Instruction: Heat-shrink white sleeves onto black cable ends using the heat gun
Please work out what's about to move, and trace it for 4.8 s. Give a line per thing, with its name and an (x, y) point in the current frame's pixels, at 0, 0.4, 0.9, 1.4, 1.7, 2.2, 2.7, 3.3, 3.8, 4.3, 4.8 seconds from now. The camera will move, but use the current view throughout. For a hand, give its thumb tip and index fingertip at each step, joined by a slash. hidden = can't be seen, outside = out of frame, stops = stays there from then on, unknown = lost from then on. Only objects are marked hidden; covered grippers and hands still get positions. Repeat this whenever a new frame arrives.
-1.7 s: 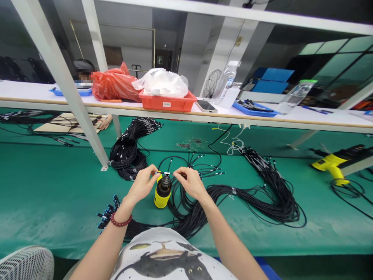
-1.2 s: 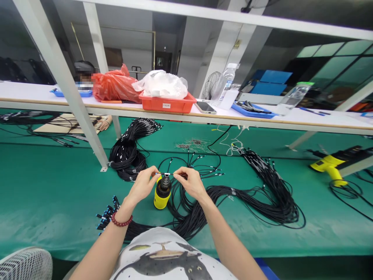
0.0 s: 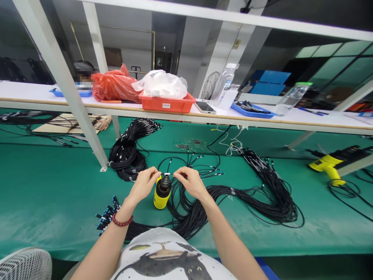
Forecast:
black cable with white sleeve: hidden hidden hidden hidden hidden hidden (155, 210) (168, 197) (168, 179) (168, 174) (168, 174)
left hand: (161, 172)/(158, 180) (161, 172)/(159, 178) (158, 171)/(156, 178) (159, 170)/(159, 172) (140, 193)/(145, 189) (129, 222)/(134, 223) (153, 209)/(152, 212) (167, 198)/(164, 204) (161, 179)/(154, 188) (161, 172)/(157, 181) (162, 173)/(159, 178)
right hand: (174, 173)/(174, 179) (174, 174)/(174, 179) (172, 174)/(172, 180) (176, 170)/(175, 175) (183, 189)/(185, 196) (171, 214)/(168, 214) (158, 213)/(157, 214) (171, 195)/(173, 201) (173, 177)/(177, 181) (173, 173)/(176, 177) (172, 174)/(175, 177)

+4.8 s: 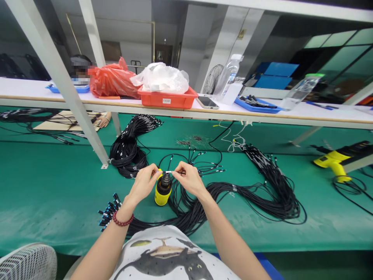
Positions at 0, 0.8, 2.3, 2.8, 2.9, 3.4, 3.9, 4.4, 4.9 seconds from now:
black cable with white sleeve: (169, 172) (168, 172) (167, 171) (169, 170) (180, 163) hidden hidden hidden hidden
black cable with white sleeve: hidden hidden hidden hidden hidden hidden (150, 214) (161, 200) (169, 179)
left hand: (162, 171)/(160, 176) (162, 171)/(160, 177) (161, 170)/(159, 174) (160, 169)/(160, 170) (156, 168)/(155, 166) (128, 221)/(135, 220) (142, 210)/(146, 212) (153, 200)/(151, 204) (161, 182)/(159, 185)
right hand: (173, 172)/(176, 175) (174, 172)/(173, 175) (174, 173)/(174, 175) (175, 170)/(176, 173) (182, 166)/(179, 168) (180, 214)/(178, 217) (156, 222)/(151, 208) (171, 199)/(174, 206) (176, 177)/(179, 181)

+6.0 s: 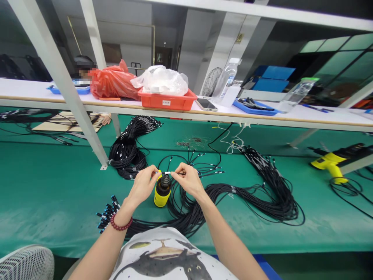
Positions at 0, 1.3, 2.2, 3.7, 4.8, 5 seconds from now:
left hand: (161, 172)/(160, 177) (161, 172)/(160, 176) (160, 171)/(157, 181) (162, 172)/(160, 174) (142, 191)/(145, 187) (132, 219)/(138, 215)
right hand: (172, 172)/(177, 176) (174, 172)/(174, 176) (174, 172)/(173, 176) (174, 174)/(176, 177) (184, 183)/(186, 191) (177, 210)/(178, 213)

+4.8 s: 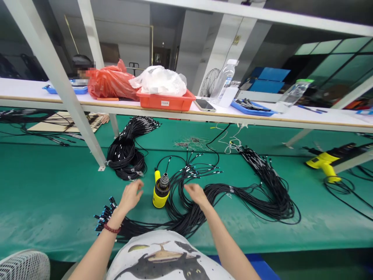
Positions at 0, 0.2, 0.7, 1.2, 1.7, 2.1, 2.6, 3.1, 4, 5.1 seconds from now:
black cable with white sleeve: hidden hidden (151, 213) (164, 204) (171, 180) (170, 176) (167, 173) stops
left hand: (141, 192)/(143, 188) (130, 221)/(137, 216) (145, 211)/(147, 214) (151, 204)/(148, 209) (160, 183)/(159, 185) (160, 175)/(156, 186) (160, 172)/(156, 181) (159, 174)/(158, 176) (160, 171)/(158, 180) (159, 174)/(159, 175)
right hand: (183, 183)/(185, 191) (176, 211)/(177, 214) (154, 224)/(149, 214) (178, 203)/(174, 204) (175, 179)/(178, 184) (174, 176)/(175, 180) (172, 173)/(173, 176) (172, 174)/(171, 177) (173, 174)/(172, 176) (174, 175)/(173, 175)

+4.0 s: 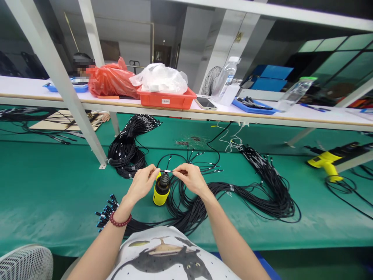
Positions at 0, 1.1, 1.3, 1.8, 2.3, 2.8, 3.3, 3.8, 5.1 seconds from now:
left hand: (160, 169)/(158, 178) (160, 172)/(159, 173) (158, 168)/(156, 179) (159, 170)/(157, 176) (159, 170)/(159, 174) (160, 170)/(160, 173) (160, 170)/(159, 172) (130, 218)/(136, 212) (131, 217)/(132, 223)
right hand: (173, 172)/(172, 174) (174, 173)/(173, 173) (173, 172)/(172, 177) (172, 173)/(173, 175) (173, 173)/(172, 175) (174, 174)/(174, 174) (173, 172)/(173, 174) (179, 203)/(182, 207) (170, 213)/(168, 214)

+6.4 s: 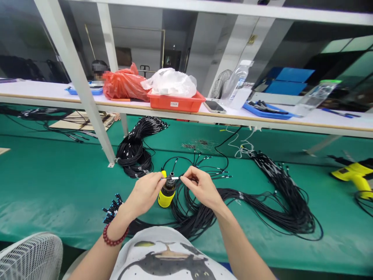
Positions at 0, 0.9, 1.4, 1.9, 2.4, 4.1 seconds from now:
left hand: (165, 179)/(164, 186) (167, 171)/(164, 178) (166, 168)/(164, 180) (166, 170)/(165, 174) (167, 172)/(166, 175) (169, 203)/(162, 183)
right hand: (181, 176)/(185, 182) (177, 172)/(182, 176) (180, 172)/(179, 177) (180, 173)/(178, 176) (180, 174)/(179, 174) (180, 210)/(180, 209)

